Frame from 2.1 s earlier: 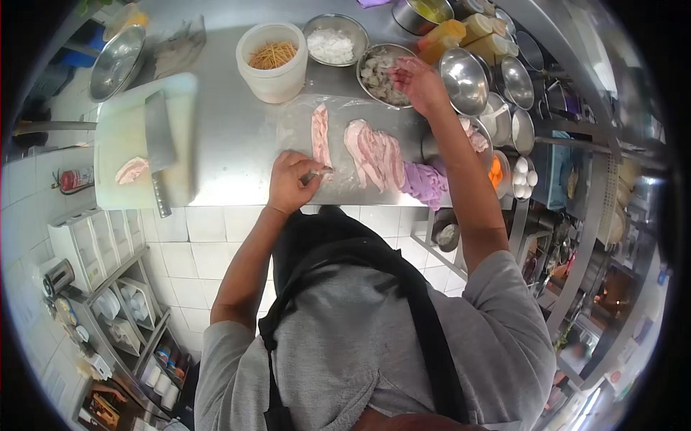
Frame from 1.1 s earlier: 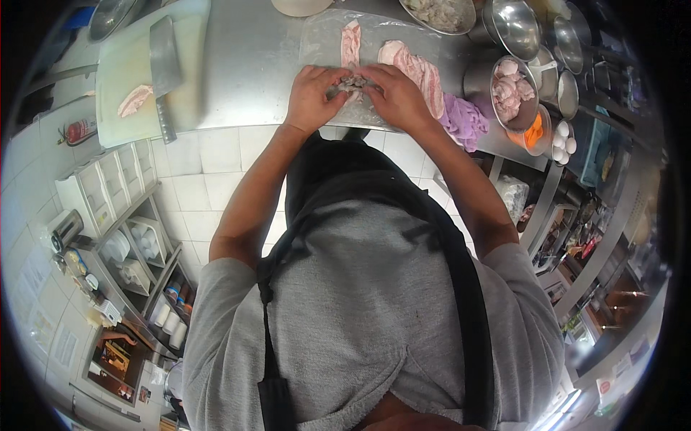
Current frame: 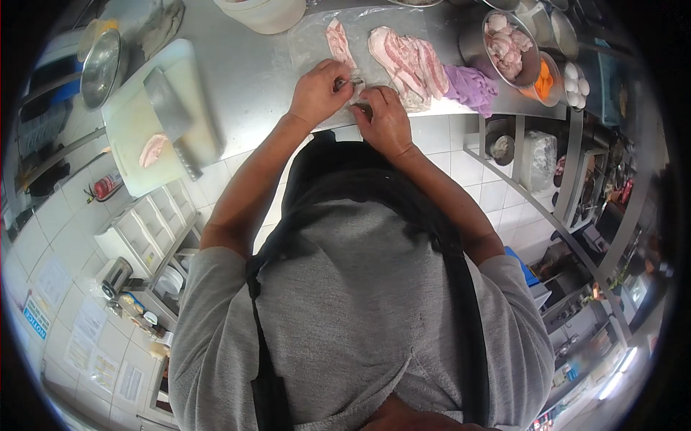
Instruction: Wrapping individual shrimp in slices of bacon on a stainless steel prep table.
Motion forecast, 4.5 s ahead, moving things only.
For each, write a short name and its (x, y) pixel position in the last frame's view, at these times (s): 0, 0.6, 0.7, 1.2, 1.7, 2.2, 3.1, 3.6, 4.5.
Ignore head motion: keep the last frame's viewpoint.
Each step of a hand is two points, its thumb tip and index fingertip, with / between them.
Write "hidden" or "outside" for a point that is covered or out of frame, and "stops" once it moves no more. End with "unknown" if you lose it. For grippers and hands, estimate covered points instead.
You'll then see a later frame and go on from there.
left hand: (348, 85)/(347, 77) (346, 90)/(352, 75) (347, 88)/(353, 73) (344, 86)/(349, 74) (347, 83)/(349, 73) (338, 80)/(335, 72) (340, 59)/(340, 53) (344, 82)/(344, 68) (345, 77)/(342, 62)
right hand: (357, 108)/(363, 98) (357, 89)/(364, 89) (357, 83)/(364, 83) outside outside (352, 81)/(344, 68) (353, 80)/(350, 77) (341, 66)/(343, 59) (349, 67)/(345, 61)

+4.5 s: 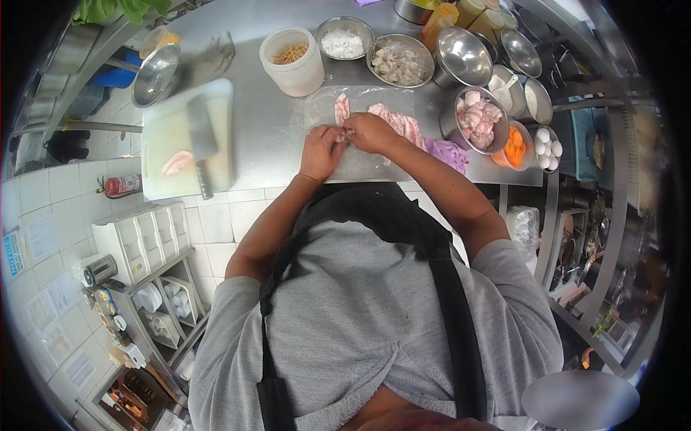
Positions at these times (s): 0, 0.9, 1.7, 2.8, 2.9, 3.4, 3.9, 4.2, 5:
left hand: (343, 145)/(343, 132) (339, 142)/(342, 133) (336, 137)/(338, 125) (338, 138)/(340, 124) (337, 137)/(339, 125) (342, 139)/(345, 125) (338, 129)/(341, 113) (339, 119)/(341, 97) (316, 102)/(331, 95)
right hand: (348, 137)/(346, 132) (349, 97)/(341, 91) (353, 142)/(345, 126) (348, 136)/(346, 125) (353, 137)/(349, 122) (351, 129)/(348, 121) (349, 124)/(345, 111) (350, 104)/(351, 100) (345, 114)/(339, 98)

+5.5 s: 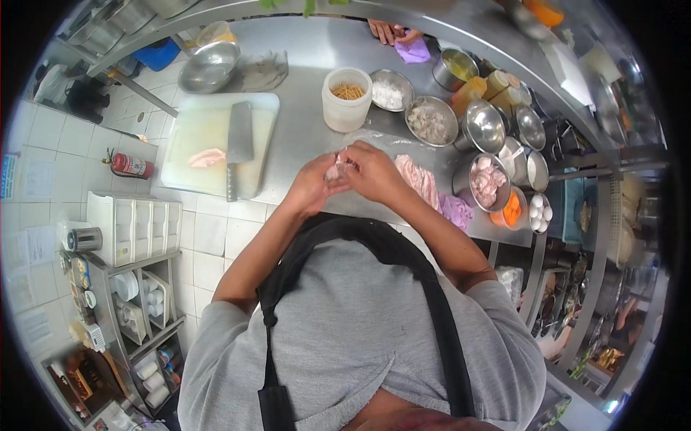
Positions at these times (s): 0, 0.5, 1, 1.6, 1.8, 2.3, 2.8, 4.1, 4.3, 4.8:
bacon strip: (337, 169) (298, 178) (257, 187) (272, 174) (272, 158) (324, 127) (360, 148) hidden hidden hidden
wooden toothpick: hidden hidden hidden hidden (344, 79) (322, 114) hidden hidden hidden hidden
left hand: (331, 155)/(347, 156) (290, 170)/(305, 159) (242, 183)/(260, 158) (254, 167)/(278, 151) (258, 152)/(278, 134) (315, 118)/(336, 104) (357, 134)/(380, 127) (430, 161)/(435, 144) (373, 153)/(373, 139) (390, 165)/(388, 151)
right hand: (349, 166)/(345, 160) (350, 89)/(346, 83) (356, 89)/(362, 87) (366, 82)/(363, 78) (355, 84)/(344, 79) (339, 122)/(336, 106) (372, 144)/(367, 134) (470, 254)/(471, 250) (460, 251)/(460, 248) (424, 210)/(426, 200)

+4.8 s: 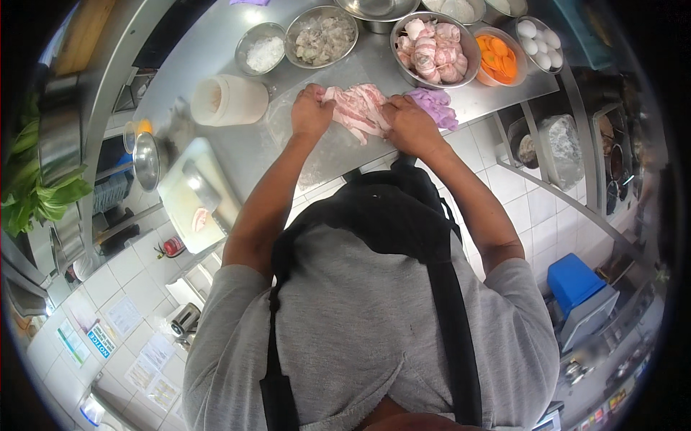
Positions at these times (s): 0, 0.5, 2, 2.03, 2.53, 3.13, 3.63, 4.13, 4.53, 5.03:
bacon strip: (356, 103) (361, 119) (268, 143) (265, 144) (269, 172) (257, 156) (263, 153) stops
bacon strip: hidden hidden hidden hidden hidden hidden hidden (355, 94) (332, 105) (286, 133)
left hand: (333, 103)/(321, 91) (367, 116)/(365, 110) (355, 103)/(369, 96) (350, 107)/(363, 101) (329, 150)/(333, 152) (328, 140)/(332, 140) (309, 159)/(312, 153) (356, 104)/(356, 92) (340, 109)/(340, 102) (292, 112)/(287, 103)
right hand: (393, 125)/(388, 113) (392, 109)/(390, 103) (380, 59)/(370, 56) (375, 62)/(366, 58) (315, 106)/(316, 103) (301, 102)/(293, 98) (333, 112)/(323, 95) (383, 80)/(382, 79) (376, 79)/(368, 67) (320, 137)/(320, 128)

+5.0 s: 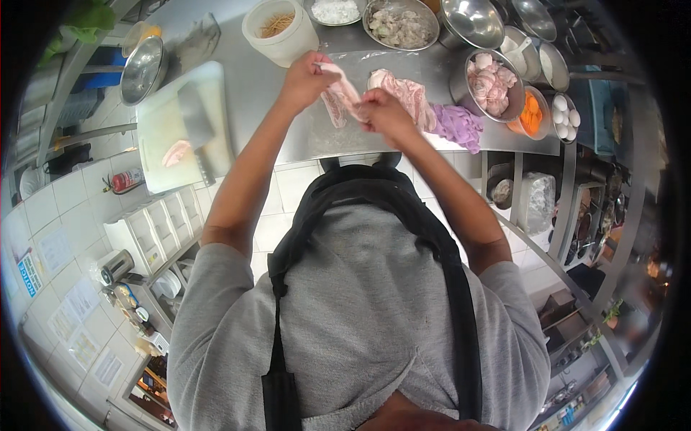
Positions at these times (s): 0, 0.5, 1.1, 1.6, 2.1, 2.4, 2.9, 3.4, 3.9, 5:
bacon strip: (344, 88) (338, 101) (335, 103) (331, 104) (336, 102) (336, 93) stops
bacon strip: hidden hidden hidden hidden hidden hidden (428, 114) (420, 113) (416, 110) (397, 36)
left hand: (341, 74)/(338, 63) (333, 90)/(331, 73) (323, 80)/(320, 69) (323, 83)/(325, 69) (302, 111)/(298, 97) (180, 139)/(179, 136) (305, 115)/(305, 99) (416, 120)/(414, 106) (404, 108)/(406, 102) (394, 10)/(396, 15)
right hand: (355, 109)/(357, 101) (348, 133)/(348, 132) (342, 82)/(339, 70) (340, 75)/(336, 69) (352, 65)/(348, 58) (373, 50)/(373, 42) (427, 114)/(436, 105) (430, 120)/(429, 111) (420, 114)/(421, 110) (422, 71)/(425, 41)

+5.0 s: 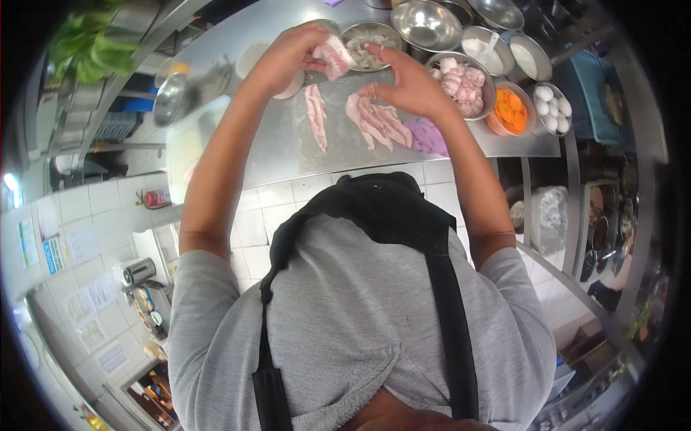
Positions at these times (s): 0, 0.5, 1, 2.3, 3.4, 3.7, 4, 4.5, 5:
bacon strip: (335, 56) (319, 119) (316, 120) (311, 115) (317, 117) (321, 117) (318, 124) (320, 116) (321, 119)
small shrimp piece: hidden hidden hidden hidden (350, 55) (338, 77) (348, 76) (401, 84) hidden
left hand: (324, 36)/(332, 39) (318, 105)/(315, 106) (327, 116)/(325, 114) (328, 145)/(329, 123) (350, 58)/(356, 48) (340, 78)/(345, 69) (346, 81)/(351, 67) (352, 50)/(354, 44) (330, 54)/(344, 51)
right hand: (368, 83)/(369, 55) (330, 132)/(335, 125) (337, 159)/(338, 153) (333, 160)/(334, 159) (327, 165)/(324, 163) (329, 165)/(328, 163) (331, 164)/(330, 162) (328, 165)/(328, 162) (399, 91)/(402, 85)

